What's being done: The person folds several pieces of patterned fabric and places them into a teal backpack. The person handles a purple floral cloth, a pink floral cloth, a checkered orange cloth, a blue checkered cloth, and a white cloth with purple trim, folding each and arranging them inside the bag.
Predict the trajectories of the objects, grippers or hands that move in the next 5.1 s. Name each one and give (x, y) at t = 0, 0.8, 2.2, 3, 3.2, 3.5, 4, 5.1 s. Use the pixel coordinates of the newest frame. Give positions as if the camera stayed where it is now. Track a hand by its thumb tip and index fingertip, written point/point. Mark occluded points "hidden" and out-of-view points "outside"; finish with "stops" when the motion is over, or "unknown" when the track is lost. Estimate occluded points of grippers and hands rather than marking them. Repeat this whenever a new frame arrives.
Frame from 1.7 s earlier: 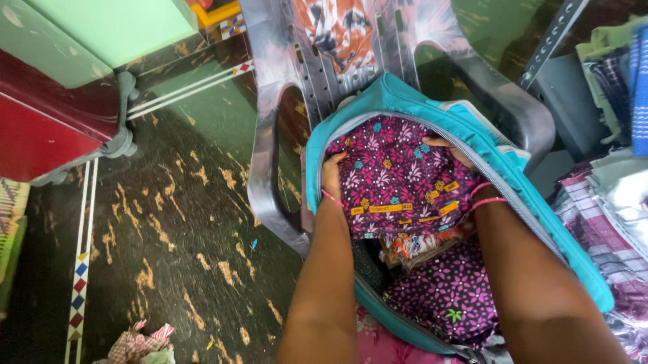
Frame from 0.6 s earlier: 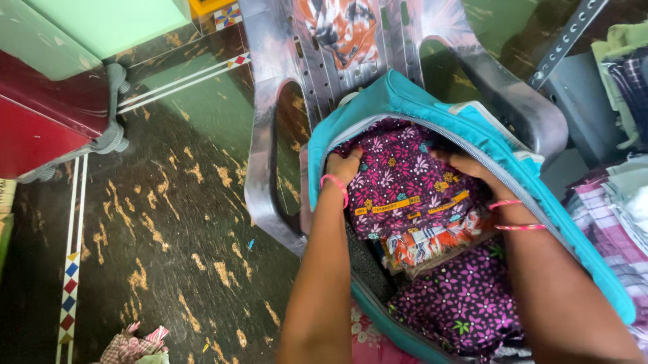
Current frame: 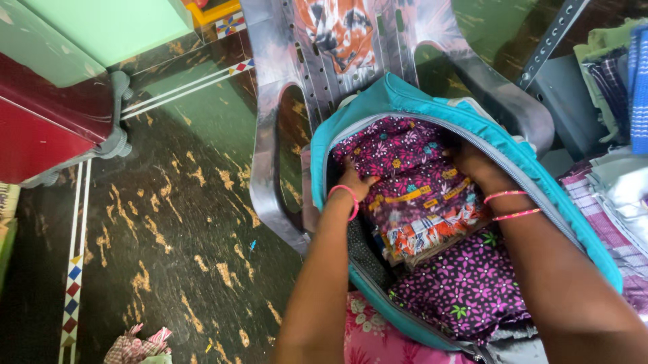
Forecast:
magenta floral cloth with yellow strips: (403, 172) (395, 174) (432, 196) stops
left hand: (378, 178)/(343, 156) (426, 200)/(394, 170) (472, 249)/(450, 210) (507, 252)/(493, 221) (505, 249)/(499, 225) (504, 248)/(503, 227) (510, 254)/(510, 230) (501, 252)/(501, 228)
right hand: (443, 150)/(453, 126) (440, 155)/(446, 135) (473, 265)/(497, 229) outside outside outside outside outside

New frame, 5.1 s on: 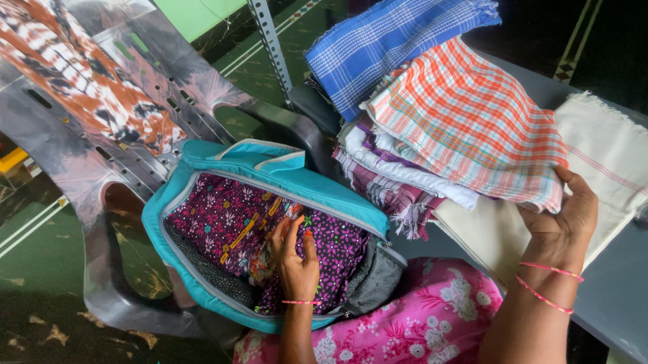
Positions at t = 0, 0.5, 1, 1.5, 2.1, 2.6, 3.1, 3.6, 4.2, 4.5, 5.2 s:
orange checkered cloth: (471, 123) (471, 124) (472, 122) (490, 125) hidden hidden hidden outside outside outside (339, 331)
left hand: (308, 234)/(301, 218) (309, 235)/(301, 219) (310, 236)/(301, 220) (311, 239)/(306, 223) (431, 295)/(440, 273) outside/(309, 333) outside outside outside outside (254, 312)/(254, 307)
right hand: (563, 166)/(555, 158) (593, 176)/(544, 150) (554, 168)/(549, 154) (573, 178)/(570, 144) outside outside/(619, 218) (511, 248)/(499, 235) outside outside outside (427, 264)/(420, 263)

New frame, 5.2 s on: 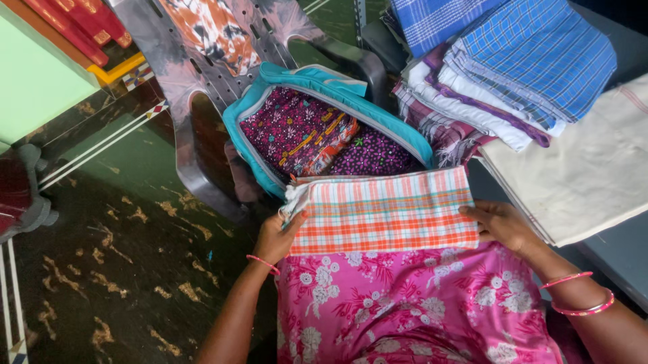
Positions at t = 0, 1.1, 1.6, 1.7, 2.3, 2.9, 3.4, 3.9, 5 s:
orange checkered cloth: (383, 212) (373, 209) (382, 249) (384, 251) (394, 262) (390, 268) (395, 267) (388, 259) (390, 261)
left hand: (304, 214)/(304, 214) (282, 225)/(271, 208) (315, 244)/(282, 211) (338, 256)/(310, 209) (333, 310)/(338, 284) (311, 246)/(282, 235) (326, 254)/(325, 253) (307, 241)/(309, 244) (325, 253)/(312, 266)
right hand: (464, 208)/(458, 210) (465, 191)/(462, 165) (464, 231)/(451, 223) (472, 252)/(452, 247) (524, 300)/(497, 293) (440, 215)/(460, 217) (450, 217)/(437, 207) (445, 196)/(434, 188) (432, 230)/(445, 200)

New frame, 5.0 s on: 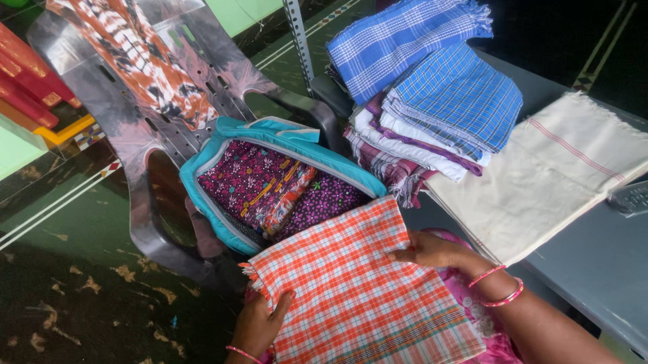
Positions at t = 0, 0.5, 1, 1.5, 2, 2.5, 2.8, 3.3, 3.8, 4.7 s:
orange checkered cloth: (354, 293) (349, 269) (343, 265) (236, 179) (259, 202) stops
left hand: (291, 294)/(279, 309) (262, 287)/(268, 291) (291, 268)/(284, 269) (213, 191)/(219, 196) (227, 187)/(210, 189) (243, 207)/(238, 218) stops
right hand: (390, 257)/(399, 227) (393, 228)/(383, 203) (352, 220)/(347, 205) (241, 155)/(237, 136) (244, 184)/(234, 167) (266, 174)/(270, 158) (268, 176)/(274, 163) (269, 175)/(279, 167) (267, 173)/(276, 162) (268, 173)/(277, 168)

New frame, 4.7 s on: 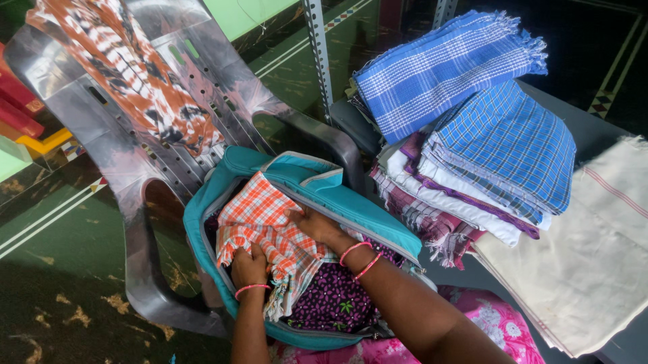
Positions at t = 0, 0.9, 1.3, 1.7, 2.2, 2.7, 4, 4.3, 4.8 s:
orange checkered cloth: (270, 235) (271, 234) (276, 244) (287, 243) (289, 243) (287, 243) (268, 244) stops
left hand: (255, 242)/(248, 254) (255, 242)/(247, 251) (238, 231)/(237, 235) (243, 232)/(237, 233) (218, 218)/(218, 219) (226, 234)/(216, 230) (241, 213)/(239, 198) (220, 213)/(216, 214) (209, 219)/(208, 227)
right hand: (284, 211)/(292, 201) (288, 212)/(295, 196) (282, 210)/(290, 205) (293, 184)/(297, 175) (272, 177)/(276, 172) (266, 171)/(271, 169) (256, 175)/(257, 174) (269, 174)/(268, 172) (278, 178)/(275, 176)

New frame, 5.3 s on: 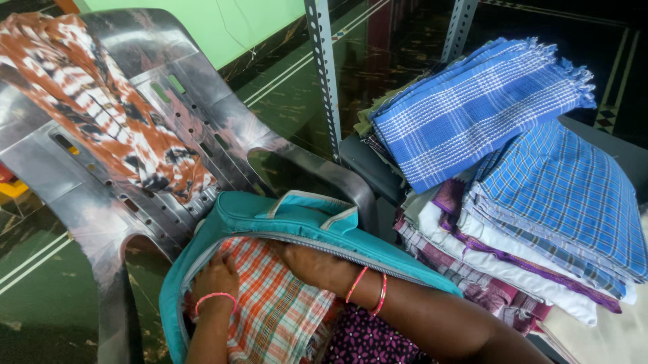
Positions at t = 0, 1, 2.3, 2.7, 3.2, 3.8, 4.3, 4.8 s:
orange checkered cloth: (271, 301) (268, 297) (257, 297) (259, 305) stops
left hand: (231, 259)/(220, 257) (241, 262)/(210, 268) (330, 306)/(298, 286) (372, 334)/(348, 291) (369, 332)/(346, 289) (370, 329)/(346, 288) (367, 326)/(343, 287) (367, 325)/(343, 286)
right hand: (288, 249)/(285, 242) (302, 252)/(306, 240) (395, 346)/(390, 332) (398, 349)/(393, 321) (394, 349)/(393, 325) (393, 344)/(390, 326) (489, 343)/(483, 331) (505, 234)/(539, 207)

